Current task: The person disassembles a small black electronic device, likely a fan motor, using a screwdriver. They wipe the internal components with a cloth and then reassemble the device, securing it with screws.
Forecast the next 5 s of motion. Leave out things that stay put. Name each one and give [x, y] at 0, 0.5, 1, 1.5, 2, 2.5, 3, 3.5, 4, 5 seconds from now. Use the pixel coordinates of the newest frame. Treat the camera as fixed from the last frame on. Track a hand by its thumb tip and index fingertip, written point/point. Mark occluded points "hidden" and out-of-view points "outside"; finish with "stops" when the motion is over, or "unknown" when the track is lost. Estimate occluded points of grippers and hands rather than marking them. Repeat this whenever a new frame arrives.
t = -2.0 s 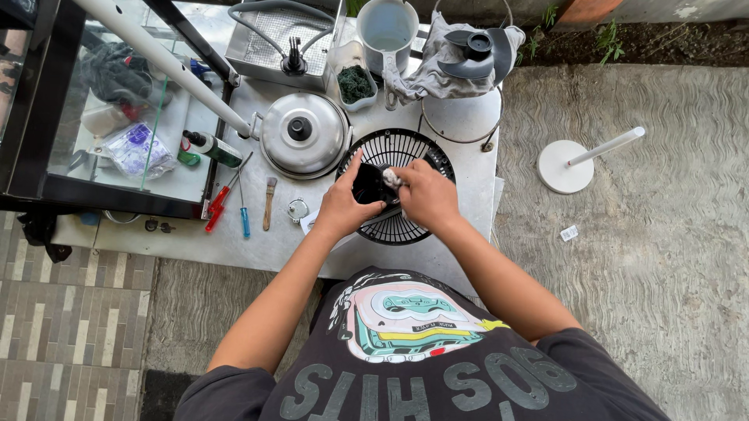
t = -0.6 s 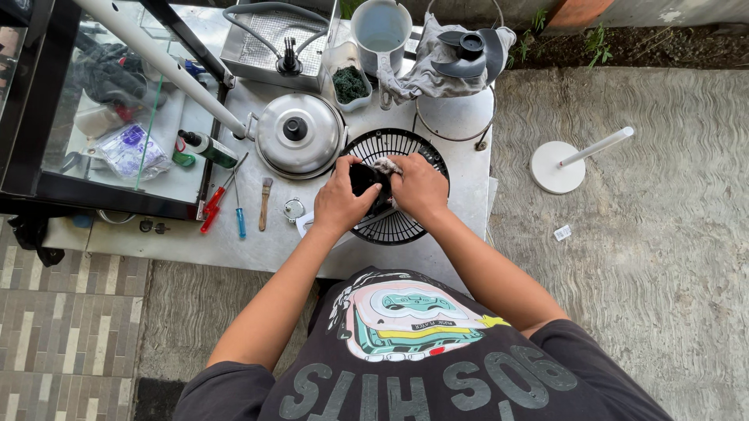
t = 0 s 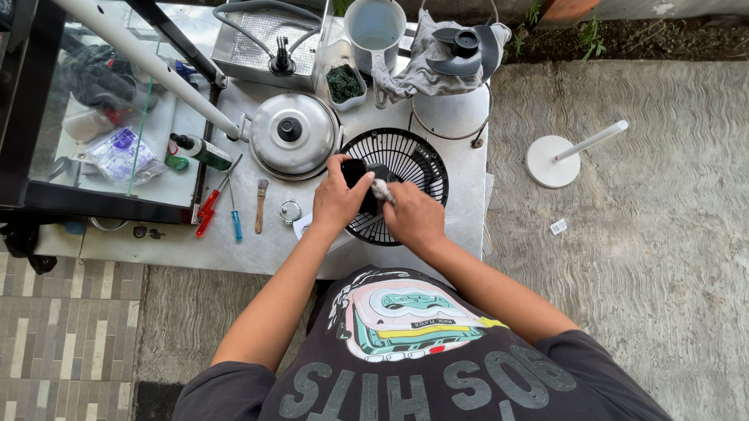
black plastic motor housing: [364, 180] [367, 184] [368, 181] [370, 181] [370, 191] [375, 191] [372, 191] [374, 188] [378, 185] [371, 181]
small off-white wiping cloth: [382, 191] [389, 188] [397, 179] [403, 176] [402, 191] [404, 175] [397, 180] [400, 173] [404, 179] [394, 186]
left hand: [370, 176]/[345, 159] [378, 177]/[351, 161] [368, 169]/[350, 166] [363, 173]/[348, 171] [354, 180]/[352, 154] [349, 186]/[354, 174] stops
right hand: [388, 202]/[389, 190] [392, 201]/[390, 183] [398, 190]/[395, 168] [406, 181]/[407, 167] [400, 184]/[397, 173] [408, 181]/[405, 167] [410, 189]/[398, 173] [409, 184]/[400, 166] [408, 197]/[404, 172] [396, 206]/[395, 180]

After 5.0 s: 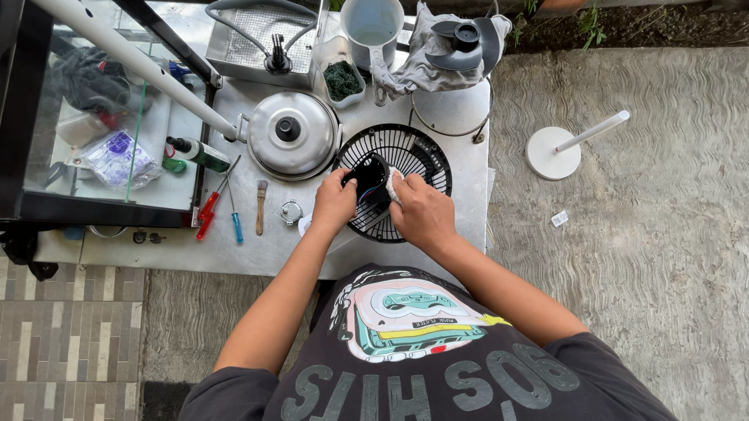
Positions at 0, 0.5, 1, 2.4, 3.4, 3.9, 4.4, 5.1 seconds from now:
black plastic motor housing: [370, 179] [371, 182] [371, 191] [372, 186] [375, 186] [375, 182] [373, 183] [387, 185]
small off-white wiping cloth: [393, 184] [398, 184] [399, 194] [400, 197] [402, 201] [398, 193] [395, 188] [409, 173]
left hand: [352, 181]/[353, 176] [358, 185]/[347, 179] [360, 185]/[351, 187] [361, 180]/[353, 184] [364, 180]/[357, 180] [361, 177]/[358, 178] [362, 180]/[356, 181] [395, 207]/[386, 162]
right hand: [396, 204]/[394, 178] [396, 194]/[395, 173] [395, 186]/[395, 174] [400, 192]/[398, 184] [397, 196]/[397, 191] [400, 208]/[404, 201] [399, 202]/[394, 186] [410, 172]/[410, 159]

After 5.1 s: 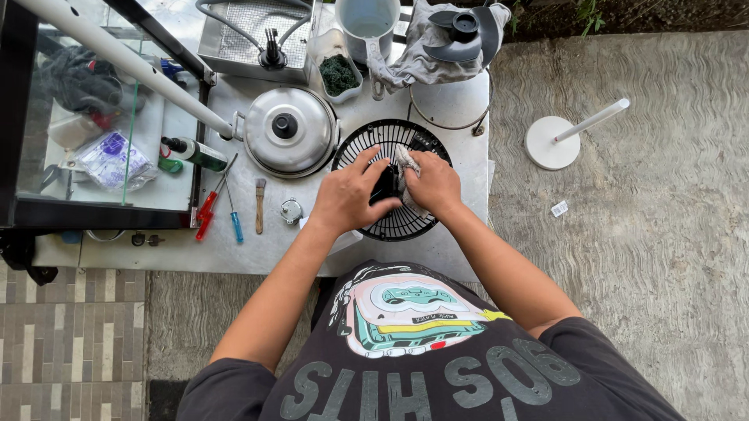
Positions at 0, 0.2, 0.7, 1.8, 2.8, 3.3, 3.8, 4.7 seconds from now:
small off-white wiping cloth: [407, 170] [411, 170] [395, 197] [392, 181] [403, 204] [404, 193] [409, 182] [405, 201]
left hand: [394, 205]/[384, 160] [390, 227]/[388, 159] [388, 194]/[370, 159] [352, 177]/[364, 170] [347, 177]/[353, 170] [355, 176]/[363, 171] [355, 179]/[369, 169] [357, 178]/[361, 168]
right hand: [408, 169]/[408, 156] [412, 165]/[411, 152] [394, 198]/[392, 184] [406, 193]/[395, 177] [398, 192]/[392, 182] [399, 180]/[391, 169] [412, 176]/[407, 165] [403, 196]/[404, 179]

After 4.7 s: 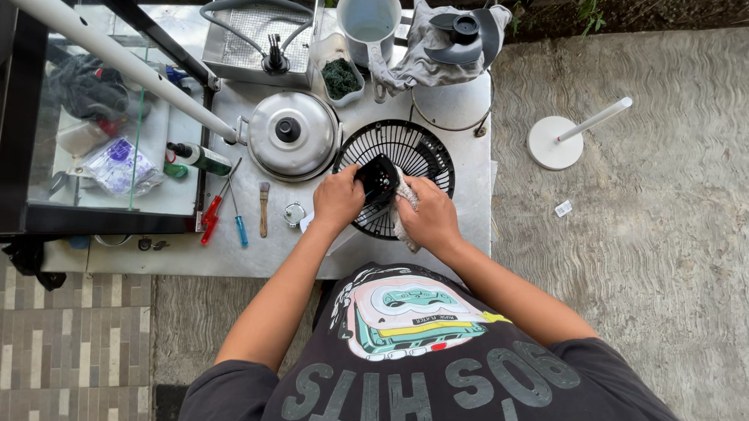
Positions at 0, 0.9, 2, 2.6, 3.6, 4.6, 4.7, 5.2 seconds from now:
black plastic motor housing: [377, 180] [366, 170] [377, 180] [380, 177] [377, 178] [375, 176] [375, 175] [361, 151]
small off-white wiping cloth: [404, 203] [397, 180] [421, 168] [426, 176] [401, 182] [407, 209] [408, 206] [411, 174]
left hand: [356, 181]/[360, 171] [352, 182]/[356, 173] [377, 172]/[370, 153] [374, 174]/[381, 153] [368, 197]/[383, 161] [369, 186]/[382, 155] [372, 189]/[381, 156] [373, 191]/[358, 166]
right hand: [402, 198]/[402, 182] [402, 176]/[406, 166] [423, 160]/[422, 149] [431, 166]/[431, 154] [406, 179]/[404, 168] [403, 193]/[392, 187] [406, 188]/[397, 183] [418, 162]/[406, 149]

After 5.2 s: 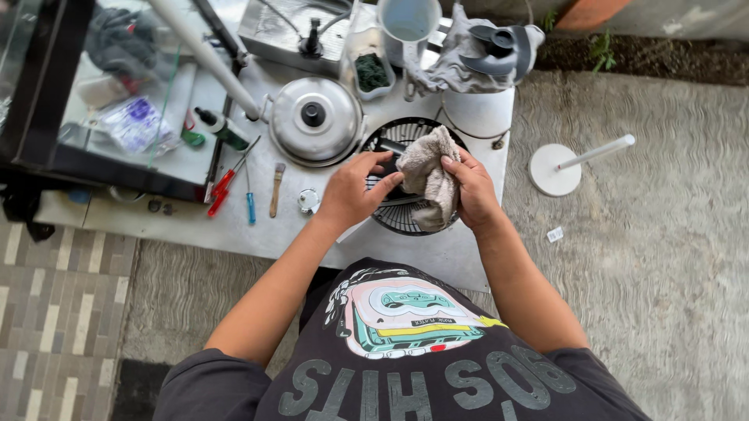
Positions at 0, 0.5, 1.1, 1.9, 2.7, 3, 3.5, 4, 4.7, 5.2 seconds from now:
black plastic motor housing: [390, 161] [390, 161] [390, 161] [390, 161] [390, 161] [392, 140] [397, 156] [377, 155] [381, 160] [381, 160]
small off-white wiping cloth: [429, 174] [319, 179] [311, 101] stops
small metal motor with wires: [406, 168] [406, 168] [406, 168] [406, 168] [412, 166] [414, 165] [417, 171] [430, 158] [423, 165] [418, 166]
left hand: [401, 181]/[388, 154] [281, 176]/[277, 168] [236, 167]/[240, 154] [261, 189]/[263, 172] [315, 160]/[315, 147] [376, 161]/[373, 121] [377, 167]/[395, 133] [374, 174]/[370, 130] [385, 184]/[371, 136] [385, 186]/[371, 136]
right hand: [446, 160]/[435, 146] [295, 184]/[297, 160] [299, 132]/[315, 119] [280, 185]/[277, 172] [362, 143]/[359, 127] [421, 165]/[429, 131] [409, 184]/[423, 163] [427, 170]/[438, 141] [417, 183]/[422, 143] [413, 189]/[410, 143]

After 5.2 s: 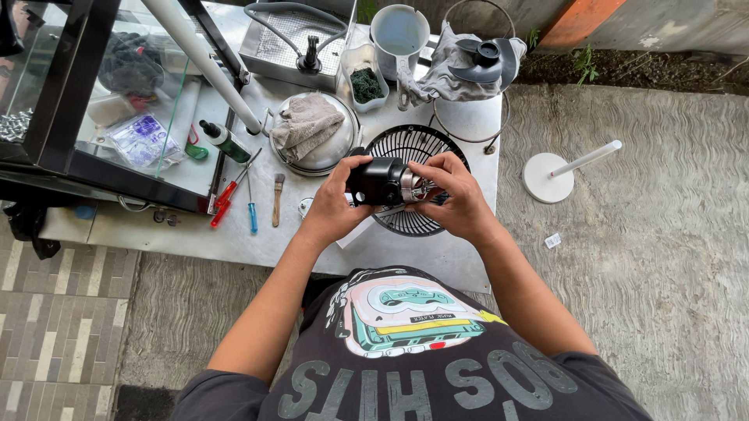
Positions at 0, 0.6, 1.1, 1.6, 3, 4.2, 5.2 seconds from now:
black plastic motor housing: [377, 181] [372, 186] [372, 181] [390, 178] [408, 190] [400, 192] [351, 199]
left hand: [383, 207]/[367, 159] [386, 213]/[364, 162] [390, 209]/[363, 158] [385, 206]/[363, 138] [391, 202]/[412, 178] [379, 190]/[390, 173] [196, 219]/[196, 208]
right hand: [411, 210]/[406, 165] [401, 218]/[399, 173] [404, 208]/[401, 169] [415, 203]/[421, 168] [418, 165]/[407, 180] [415, 187]/[419, 173] [264, 203]/[261, 197]

